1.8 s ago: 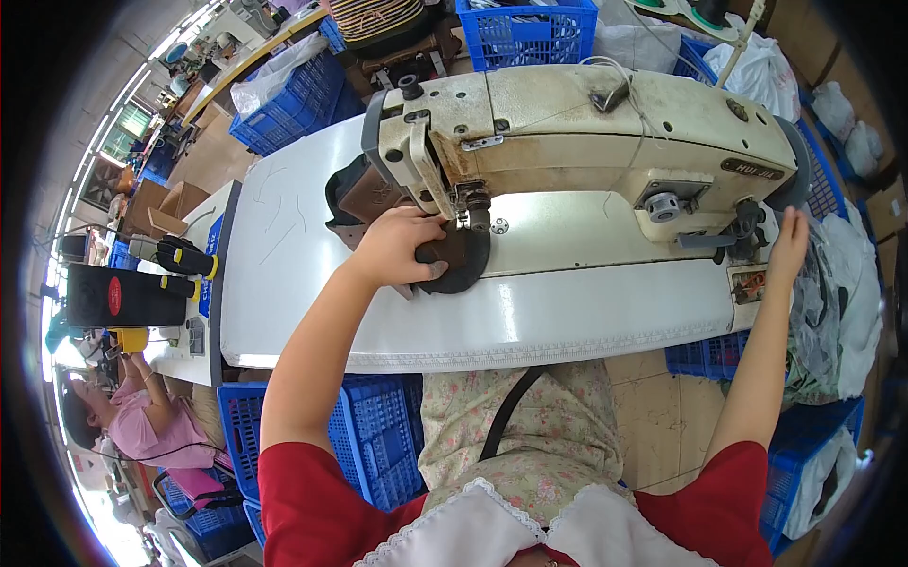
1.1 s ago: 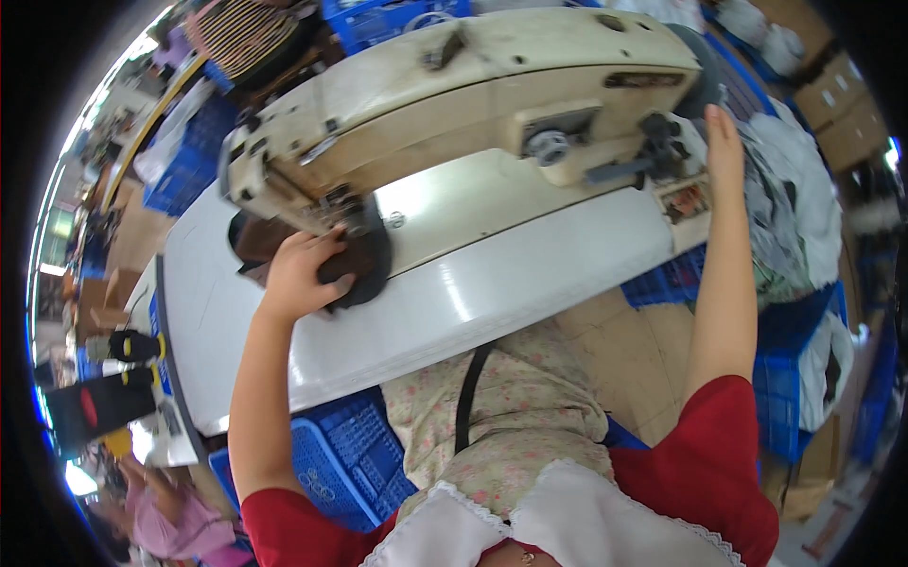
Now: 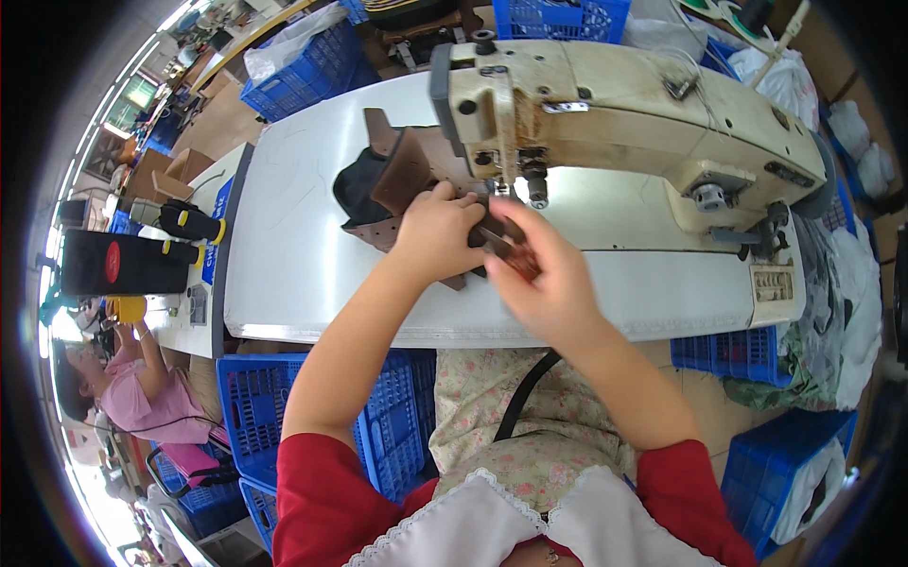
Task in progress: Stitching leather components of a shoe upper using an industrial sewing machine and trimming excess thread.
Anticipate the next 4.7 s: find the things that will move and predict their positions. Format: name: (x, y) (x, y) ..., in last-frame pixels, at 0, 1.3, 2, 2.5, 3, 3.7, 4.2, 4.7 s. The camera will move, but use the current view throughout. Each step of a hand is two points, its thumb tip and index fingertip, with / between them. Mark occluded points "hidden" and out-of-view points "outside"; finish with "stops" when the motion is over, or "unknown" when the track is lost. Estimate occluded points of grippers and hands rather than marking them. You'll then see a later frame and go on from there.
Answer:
brown leather shoe upper: (411, 198) (363, 241) (361, 235) (363, 239) (358, 229) (358, 228) (357, 230) (354, 238)
orange thread snips: (511, 252) (447, 255) (443, 245) (469, 236) (438, 235) (445, 232) (438, 195) (765, 279)
left hand: (483, 248)/(474, 223) (409, 305)/(403, 273) (409, 298)/(403, 261) (390, 282)/(386, 250) (362, 250)/(364, 233) (356, 260)/(358, 236) (350, 275)/(354, 246) (357, 262)/(356, 241)
right hand: (496, 264)/(511, 204) (449, 270)/(455, 251) (446, 259)/(449, 242) (486, 246)/(478, 225) (437, 245)/(436, 220) (441, 242)/(448, 224) (441, 209)/(445, 202) (771, 287)/(775, 268)

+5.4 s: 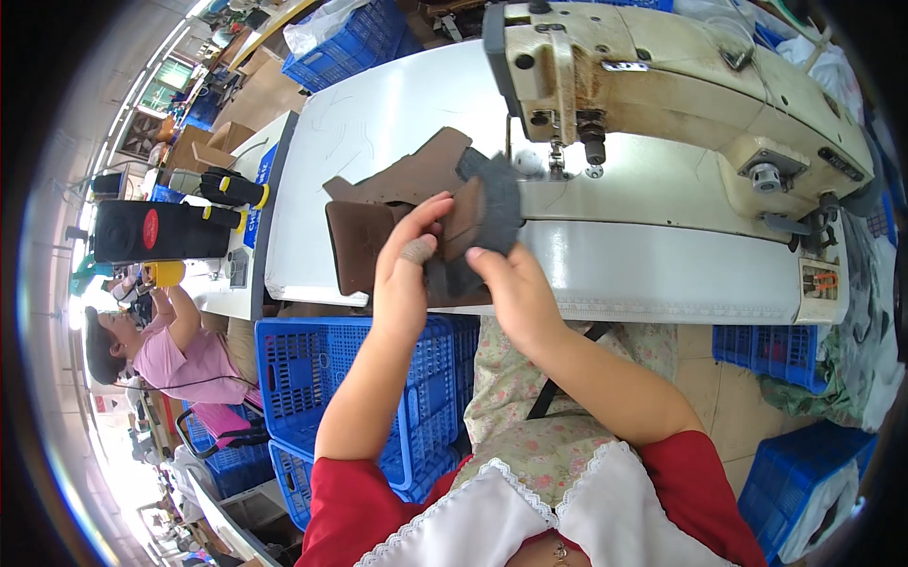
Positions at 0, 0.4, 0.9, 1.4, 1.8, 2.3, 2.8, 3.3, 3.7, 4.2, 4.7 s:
brown leather shoe upper: (423, 213) (421, 235) (433, 274) (454, 239) (428, 237) (437, 223) (411, 226) (352, 209) (360, 218) (411, 230) (457, 204)
left hand: (432, 245)/(450, 207) (273, 372)/(271, 297) (348, 324)/(383, 303) (368, 273)/(395, 257) (338, 296)/(362, 278) (353, 277)/(378, 263) (463, 343)/(449, 280) (372, 274)/(338, 198) (397, 277)/(377, 216) (445, 305)/(445, 273) (512, 265)/(513, 231)
right hand: (467, 250)/(454, 230) (476, 214)/(463, 206) (478, 237)/(454, 216) (470, 200)/(477, 173) (511, 226)/(496, 213) (494, 225)/(513, 226) (479, 220)/(487, 229) (408, 246)/(406, 221) (419, 268)/(423, 281) (460, 214)/(476, 217) (509, 179)/(524, 170)

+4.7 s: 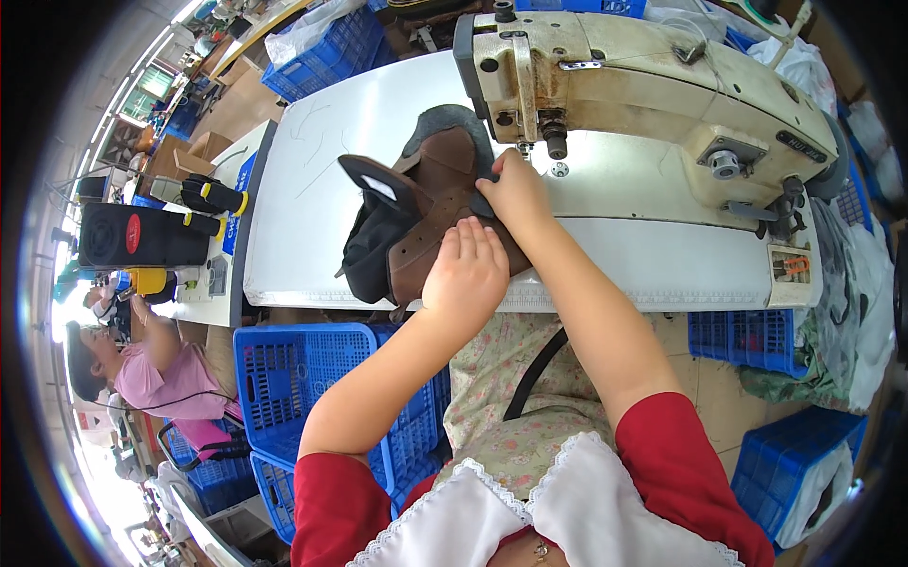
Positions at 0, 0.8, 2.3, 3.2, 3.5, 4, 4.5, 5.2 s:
brown leather shoe upper: (430, 206) (472, 206) (478, 205) (474, 200) (471, 194) stops
left hand: (484, 262)/(484, 230) (521, 254)/(524, 223) (530, 247)/(529, 219) (523, 252)/(529, 221) (510, 255)/(522, 222) stops
right hand: (481, 182)/(495, 173) (538, 202)/(536, 188) (545, 190)/(540, 177) (550, 195)/(543, 177) (550, 195)/(543, 175) (546, 196)/(540, 178) (544, 197)/(537, 182) (550, 194)/(543, 176)

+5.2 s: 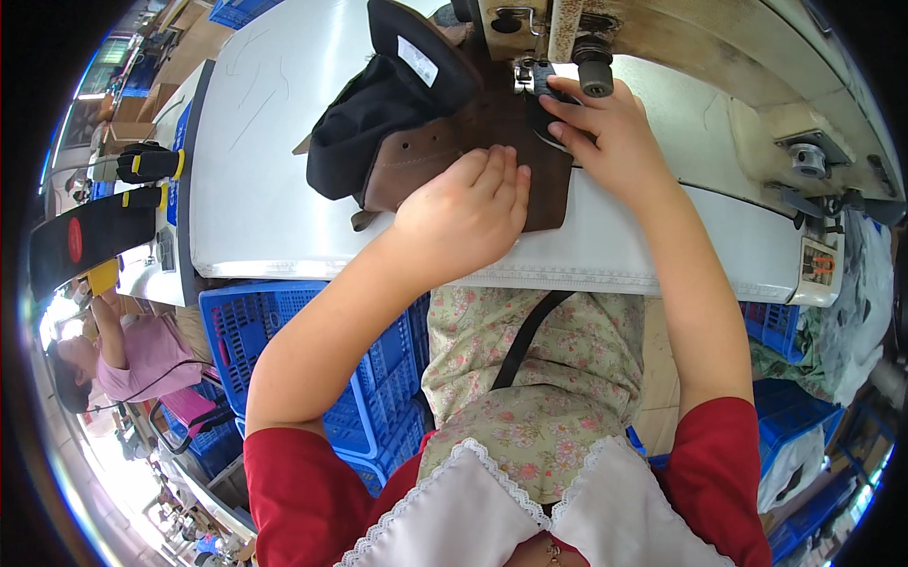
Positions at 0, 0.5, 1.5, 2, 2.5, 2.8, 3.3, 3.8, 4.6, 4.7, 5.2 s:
brown leather shoe upper: (443, 120) (442, 112) (442, 97) (438, 91) (432, 91) (429, 85) (425, 77) (422, 63) (430, 73) (429, 71) (424, 64)
left hand: (492, 210)/(518, 169) (495, 199)/(516, 159) (501, 177)/(521, 142) (489, 170)/(514, 137) (489, 169)/(509, 133) (477, 158)/(504, 124) (471, 149)/(500, 116) (465, 130)/(497, 102) (469, 143)/(503, 111) (467, 140)/(503, 110) (472, 134)/(499, 104)
right hand: (555, 129)/(547, 105) (552, 120)/(543, 99) (553, 105)/(545, 87) (550, 103)/(540, 83) (559, 112)/(547, 99) (556, 108)/(544, 95) (545, 104)/(543, 88) (548, 99)/(540, 82) (585, 107)/(543, 97) stops

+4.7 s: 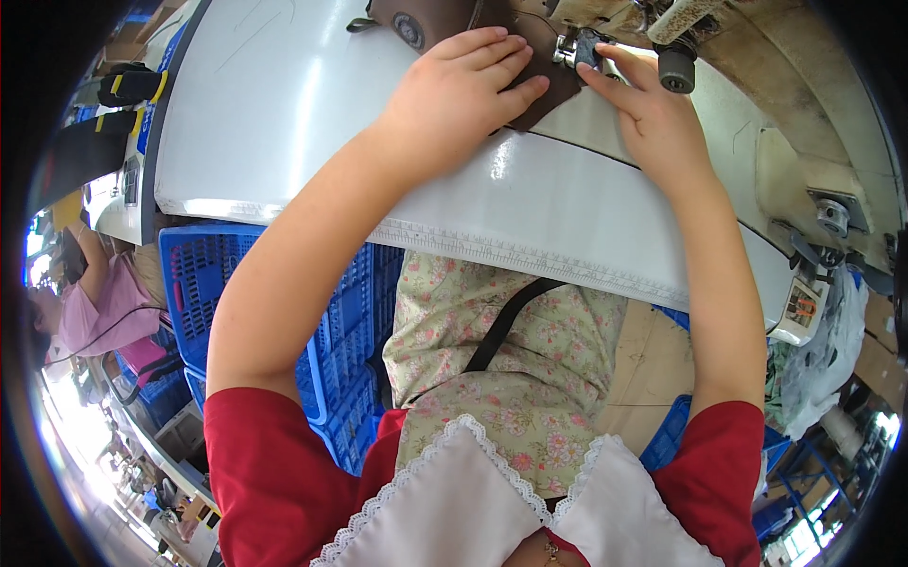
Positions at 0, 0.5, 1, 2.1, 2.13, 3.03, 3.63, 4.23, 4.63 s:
brown leather shoe upper: (468, 17) (465, 8) (476, 18) (519, 12) (518, 11) (512, 1) outside outside outside
left hand: (493, 99)/(540, 77) (500, 94)/(538, 70) (516, 114)/(549, 85) (515, 93)/(545, 66) (516, 92)/(545, 65) (510, 78)/(548, 64) stops

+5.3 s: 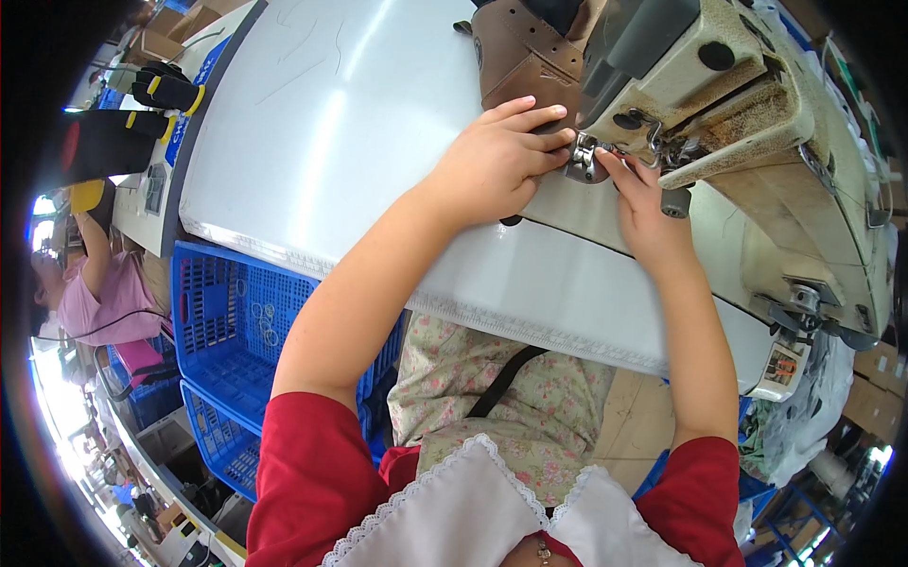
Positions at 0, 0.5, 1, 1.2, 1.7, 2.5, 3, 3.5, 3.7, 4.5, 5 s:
brown leather shoe upper: (532, 60) (526, 55) (518, 135) (517, 141) (524, 139) (440, 111) (455, 80) (458, 80) (397, 88) (345, 108) (340, 121)
orange thread snips: (782, 367) (782, 367) (782, 367) (782, 367) (782, 367) (764, 372) (543, 223) (622, 227) (595, 249) (458, 165) (464, 147)
left hand: (529, 168)/(565, 156) (513, 169)/(564, 149) (499, 121)/(535, 110) (497, 123)/(532, 113) (495, 125)/(528, 114) (492, 178)/(513, 130) (526, 180)/(548, 133) (519, 186)/(534, 133) (440, 190)/(452, 137) (380, 215)/(389, 159) (373, 227)/(383, 172)
right hand: (628, 187)/(602, 159) (634, 210)/(613, 176) (883, 296)/(877, 293) (864, 325)/(862, 319) (862, 340)/(854, 335) (762, 375)/(769, 370) (515, 213)/(672, 149) (584, 198)/(648, 156) (569, 258)/(592, 201) (487, 202)/(472, 152) (446, 177)/(472, 141)

